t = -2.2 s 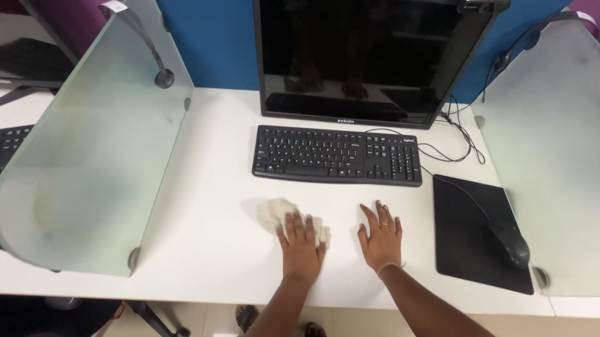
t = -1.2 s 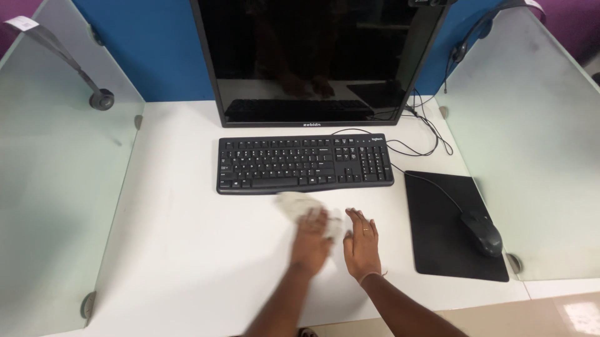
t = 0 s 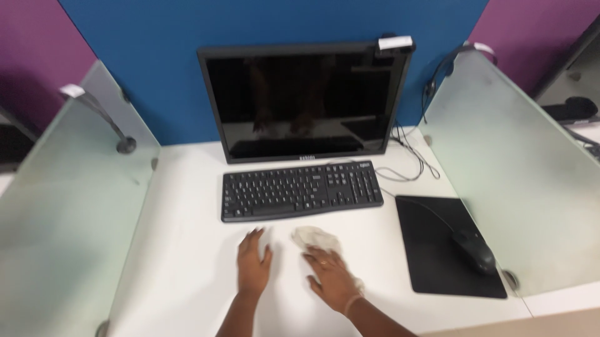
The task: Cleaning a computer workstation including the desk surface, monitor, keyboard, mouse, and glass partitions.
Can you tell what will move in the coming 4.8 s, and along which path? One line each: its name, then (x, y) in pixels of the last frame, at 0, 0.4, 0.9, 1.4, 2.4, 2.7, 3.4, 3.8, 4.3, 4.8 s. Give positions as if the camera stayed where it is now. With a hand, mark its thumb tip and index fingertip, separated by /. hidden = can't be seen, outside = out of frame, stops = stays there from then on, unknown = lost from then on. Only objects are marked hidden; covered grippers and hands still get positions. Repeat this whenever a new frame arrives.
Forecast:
white cleaning cloth: (321, 247) (308, 250) (310, 198) (325, 172) (377, 187) (376, 193) (318, 158) (369, 84) (341, 87) (268, 84)
black keyboard: (302, 191) (302, 191) (302, 191) (302, 191) (297, 210) (296, 214) (287, 189) stops
left hand: (267, 247)/(261, 229) (237, 217)/(220, 206) (240, 207)/(220, 188) (237, 208)/(219, 190) (220, 193)/(225, 213) (213, 202)/(225, 219) (216, 181)/(212, 185) (196, 101)/(198, 102) (195, 97)/(208, 105) (195, 98)/(213, 108)
right hand: (305, 282)/(299, 257) (325, 268)/(313, 239) (305, 201)/(305, 201) (328, 180)/(322, 166) (372, 171)/(372, 176) (372, 178)/(366, 192) (319, 162)/(320, 161) (380, 77)/(398, 69) (327, 100)/(333, 81) (265, 96)/(254, 86)

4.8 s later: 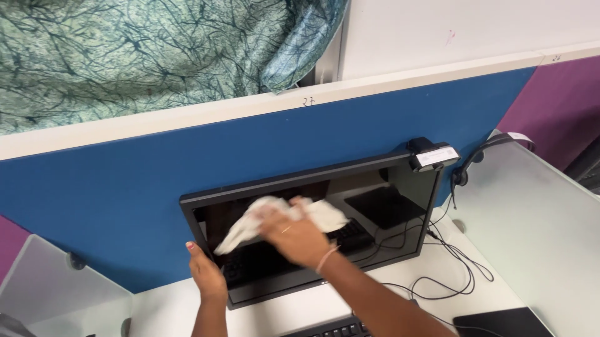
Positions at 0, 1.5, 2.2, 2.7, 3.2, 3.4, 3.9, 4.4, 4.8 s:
white cleaning cloth: (279, 217) (365, 181) (237, 228) (227, 232) (270, 281) (298, 282) (310, 275) (322, 270) (373, 204)
left hand: (188, 244)/(209, 240) (200, 187)/(200, 195) (141, 206)/(167, 188) (147, 243)/(172, 223) (196, 257)/(219, 257) (199, 265)/(219, 266) (198, 277)/(215, 279) (206, 279)/(213, 284) (198, 280)/(203, 285)
right hand: (278, 233)/(263, 222) (346, 183)/(343, 157) (206, 254)/(188, 236) (219, 256)/(195, 246) (261, 301)/(233, 302) (293, 297)/(268, 296) (304, 294)/(282, 288) (325, 285)/(305, 275) (357, 219)/(363, 196)

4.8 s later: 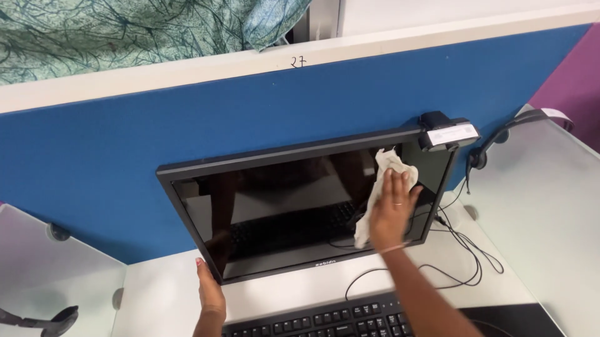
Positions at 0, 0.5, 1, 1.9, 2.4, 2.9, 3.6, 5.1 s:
white cleaning cloth: (385, 187) (359, 188) (286, 237) (239, 180) (349, 180) (429, 186) (399, 238) (356, 223)
left hand: (199, 259)/(206, 264) (173, 243)/(193, 233) (169, 242)/(191, 237) (176, 229)/(178, 216) (339, 177)/(336, 146) (342, 160)/(338, 145) (344, 163)/(334, 147) (340, 172)/(340, 148)
right hand: (367, 202)/(375, 178) (351, 209)/(345, 188) (286, 250)/(261, 243) (253, 207)/(228, 191) (344, 196)/(341, 177) (421, 182)/(447, 165) (430, 217)/(443, 212) (350, 232)/(334, 224)

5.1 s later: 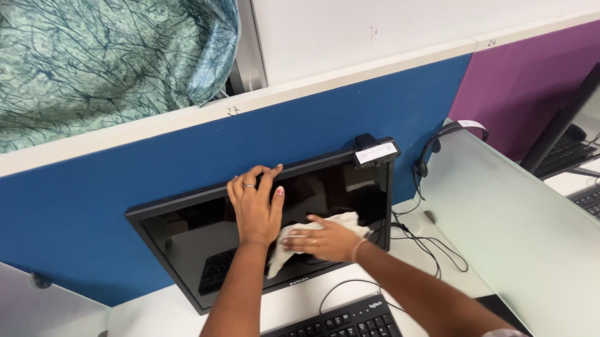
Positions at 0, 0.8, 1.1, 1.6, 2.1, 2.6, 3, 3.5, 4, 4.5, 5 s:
white cleaning cloth: (314, 234) (249, 222) (263, 262) (226, 284) (349, 255) (367, 214) (371, 249) (347, 301) (350, 300) (277, 326) outside
left hand: (280, 188)/(279, 168) (153, 257)/(153, 247) (150, 250)/(156, 243) (152, 248)/(170, 243) (180, 282)/(184, 279) (180, 293)/(183, 298) (181, 288)/(181, 293) outside/(181, 336) outside outside outside
right hand: (309, 243)/(294, 236) (257, 236)/(234, 227) (254, 275)/(231, 275) (219, 298)/(190, 297) (339, 275)/(318, 272) (373, 212)/(381, 191) (373, 248)/(387, 232) (334, 319)/(332, 287) (352, 318)/(342, 291) outside/(251, 325) outside

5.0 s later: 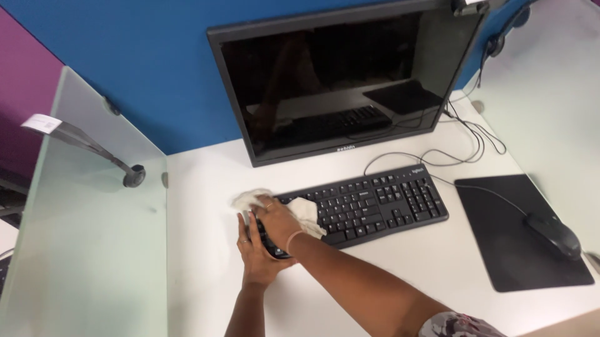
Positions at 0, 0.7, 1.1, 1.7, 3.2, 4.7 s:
white cleaning cloth: (281, 210) (392, 214) (436, 196) (465, 209) (309, 282) (412, 273)
left hand: (301, 262)/(250, 210) (300, 251)/(254, 210) (301, 253)/(259, 214) (304, 256)/(262, 217) (283, 241)/(258, 219) (305, 301)/(287, 279)
right hand: (273, 214)/(259, 202) (388, 229)/(385, 208) (429, 206)/(428, 181) (457, 216)/(452, 196) (335, 301)/(326, 275) (415, 282)/(403, 269)

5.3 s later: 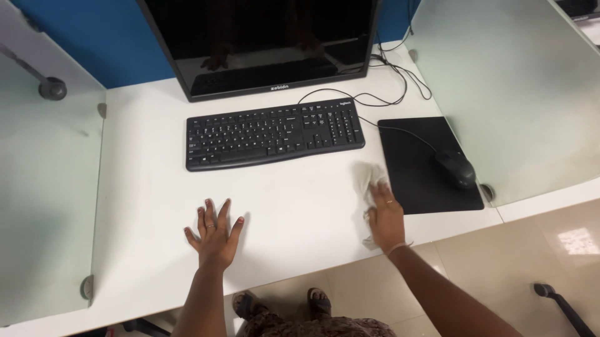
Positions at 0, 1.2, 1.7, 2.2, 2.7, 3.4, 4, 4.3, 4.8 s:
white cleaning cloth: (373, 195) (182, 182) (182, 118) (135, 94) (140, 130) (149, 192) (155, 220) (206, 289) (290, 174)
left hand: (242, 222)/(228, 204) (141, 202)/(133, 188) (138, 160)/(124, 145) (140, 154)/(123, 133) (115, 150)/(104, 135) (110, 221)/(113, 207) (131, 214)/(126, 205) (156, 195)/(135, 188) (240, 183)/(189, 146)
right hand: (361, 214)/(356, 195) (190, 210)/(180, 185) (182, 140)/(185, 121) (135, 115)/(135, 91) (122, 176)/(116, 161) (163, 212)/(151, 198) (163, 249)/(152, 239) (215, 281)/(197, 286) (304, 193)/(293, 178)

